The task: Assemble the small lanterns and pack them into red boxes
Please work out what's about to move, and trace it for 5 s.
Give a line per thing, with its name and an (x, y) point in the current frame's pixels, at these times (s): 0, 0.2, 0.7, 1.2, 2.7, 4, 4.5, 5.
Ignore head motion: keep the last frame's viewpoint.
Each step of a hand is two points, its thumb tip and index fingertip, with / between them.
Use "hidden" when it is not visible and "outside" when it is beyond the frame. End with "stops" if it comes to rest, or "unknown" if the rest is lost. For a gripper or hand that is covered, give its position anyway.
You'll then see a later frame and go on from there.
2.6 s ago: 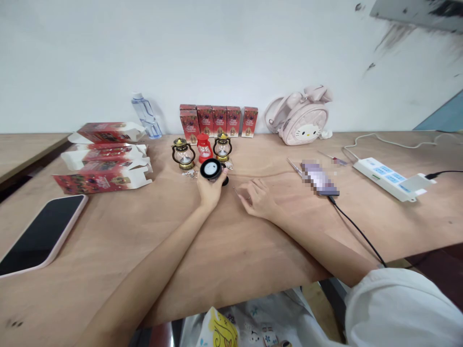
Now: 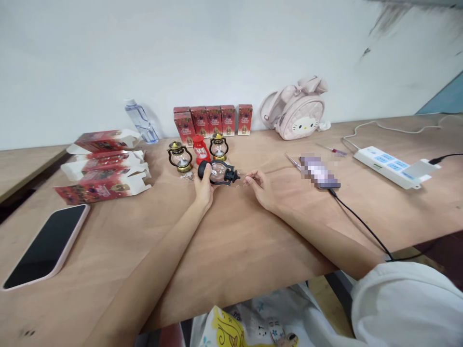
black lantern: (218, 173) (218, 173) (221, 175) (221, 175) (220, 173) (225, 176) (231, 173) (235, 171)
thin wire lantern handle: (242, 179) (242, 180) (241, 183) (240, 181) (238, 179) (242, 180) (252, 173) hidden
left hand: (209, 162)/(208, 165) (209, 162)/(208, 164) (213, 164)/(213, 165) (213, 164)/(213, 165) (209, 162)/(214, 164) (215, 164)/(220, 167) (223, 170)/(217, 169) (232, 177)/(222, 172)
right hand: (247, 177)/(246, 179) (247, 177)/(246, 179) (244, 179)/(243, 179) (242, 179)/(242, 180) (241, 180)/(241, 183) (245, 181)/(244, 182) (259, 168)/(259, 167) (246, 188)/(236, 177)

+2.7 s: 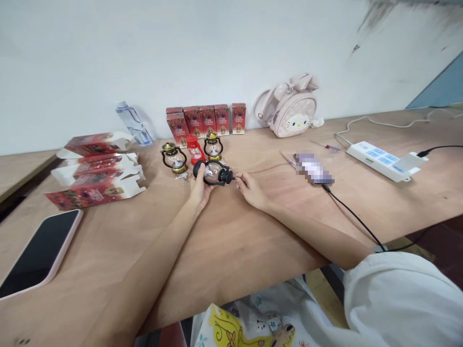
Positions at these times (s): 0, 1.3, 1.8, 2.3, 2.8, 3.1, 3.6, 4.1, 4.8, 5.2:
black lantern: (213, 173) (218, 176) (224, 173) (226, 171) (230, 174) (238, 170) (251, 164) (251, 160) stops
thin wire lantern handle: (234, 178) (237, 179) (247, 172) hidden hidden hidden hidden hidden hidden hidden
red lantern box with white flaps: (98, 168) (98, 168) (98, 168) (98, 168) (98, 168) (98, 168) (95, 169) (99, 168) (200, 150) (208, 149)
left hand: (204, 162)/(209, 165) (209, 164)/(215, 167) (218, 170)/(212, 169) (227, 177)/(217, 172) (237, 185)/(225, 175) (230, 179)/(216, 164) (146, 175)/(127, 167) (117, 168)/(110, 164) (190, 147)/(188, 136) (206, 147)/(205, 141)
right hand: (236, 179)/(236, 183) (240, 180)/(239, 181) (254, 167)/(254, 166) (241, 187)/(231, 177) (237, 178)/(237, 170) (242, 174)/(245, 164) (252, 168)/(261, 159) (258, 172)/(266, 162) (221, 195)/(237, 165) (215, 152)/(223, 135)

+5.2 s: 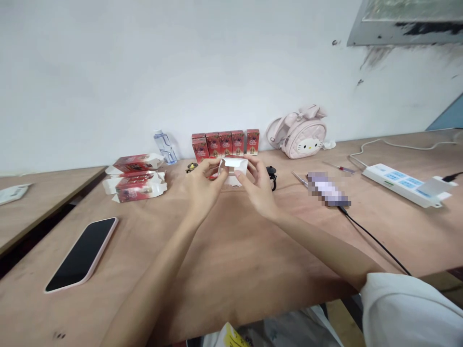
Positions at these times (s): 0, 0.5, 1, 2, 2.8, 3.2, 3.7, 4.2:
red lantern box with white flaps: (233, 171) (238, 175) (233, 175) (238, 174) (235, 174) (234, 172) (228, 176) (230, 182)
left hand: (228, 167)/(227, 163) (237, 175)/(232, 163) (227, 170)/(223, 155) (239, 180)/(232, 171) (227, 173)/(232, 166) (236, 176)/(232, 163) (229, 178)/(228, 177) (237, 188)/(236, 175)
right hand: (236, 172)/(242, 158) (240, 170)/(244, 165) (246, 169)/(234, 165) (249, 166)/(239, 164) (243, 160)/(239, 167) (243, 157)/(237, 168) (239, 169)/(225, 161) (235, 177)/(237, 171)

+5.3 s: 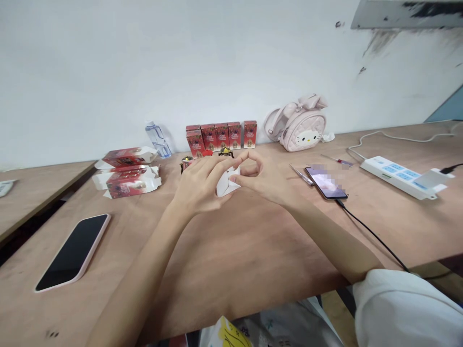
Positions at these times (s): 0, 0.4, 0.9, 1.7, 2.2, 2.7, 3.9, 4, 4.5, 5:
red lantern box with white flaps: (227, 180) (229, 180) (230, 178) (227, 177) (226, 175) (232, 171) (229, 184) (230, 184) (231, 182) (230, 180)
left hand: (235, 186)/(238, 161) (236, 185)/(240, 161) (237, 186)/(238, 163) (235, 188)/(228, 162) (235, 190)/(227, 157) (246, 200)/(242, 174) (230, 193)/(220, 165) (230, 192)/(220, 165) (230, 190)/(216, 168) (230, 188)/(217, 162)
right hand: (233, 179)/(237, 169) (231, 179)/(235, 168) (230, 178)/(231, 161) (234, 177)/(232, 163) (230, 170)/(236, 161) (236, 168)/(245, 139) (230, 184)/(237, 161) (232, 183)/(242, 165) (246, 163)/(252, 148) (260, 179)/(259, 165)

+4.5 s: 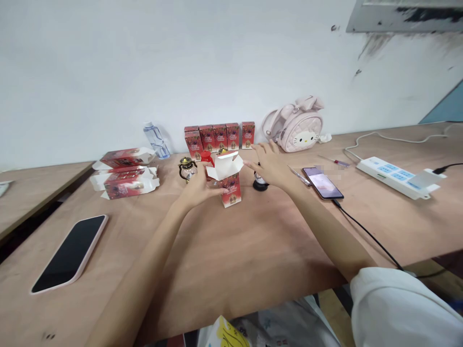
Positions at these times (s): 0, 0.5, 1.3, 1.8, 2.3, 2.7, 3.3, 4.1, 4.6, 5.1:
black lantern: (260, 178) (261, 176) (251, 170) (238, 166) (235, 168) (234, 175) (238, 179) hidden hidden hidden
red lantern box with white flaps: (229, 183) (229, 180) (234, 193) (234, 192) (235, 191) (236, 190) (237, 190) (236, 192) (235, 188) (247, 120)
left hand: (228, 191)/(214, 169) (228, 189)/(215, 163) (238, 200)/(233, 169) (235, 196)/(226, 164) (236, 194)/(224, 160) (237, 195)/(230, 160) (236, 194)/(238, 169) (235, 193)/(234, 177) (236, 198)/(229, 181) (239, 211)/(241, 203)
right hand: (244, 164)/(250, 149) (258, 179)/(257, 166) (250, 171)/(248, 143) (234, 175)/(234, 149) (233, 178)/(235, 156) (236, 178)/(241, 173) (253, 162)/(246, 151) (236, 180)/(223, 173) (239, 195)/(227, 178) (251, 128)/(258, 104)

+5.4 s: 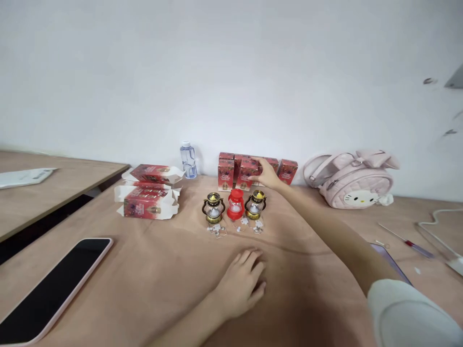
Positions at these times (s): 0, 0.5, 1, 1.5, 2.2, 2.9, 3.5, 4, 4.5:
gold lantern: (255, 205) (255, 205) (255, 205) (260, 207) (239, 247) (238, 240) (240, 241) (238, 240) (235, 237)
bunch of small lantern parts: (258, 227) (258, 227) (258, 227) (258, 227) (254, 226) (259, 253) (273, 267) (273, 267) (268, 263)
left hand: (264, 287)/(268, 270) (262, 289)/(268, 271) (261, 286)/(267, 271) (264, 282)/(267, 268) (259, 257)/(245, 232) (257, 252)/(245, 231) (259, 254)/(247, 233) (257, 251)/(247, 229) (255, 249)/(244, 226)
right hand: (248, 179)/(250, 160) (277, 173)/(292, 159) (279, 185)/(288, 173) (263, 200)/(262, 192) (258, 227)/(249, 224) (269, 272)/(256, 255) outside outside (275, 267)/(270, 253)

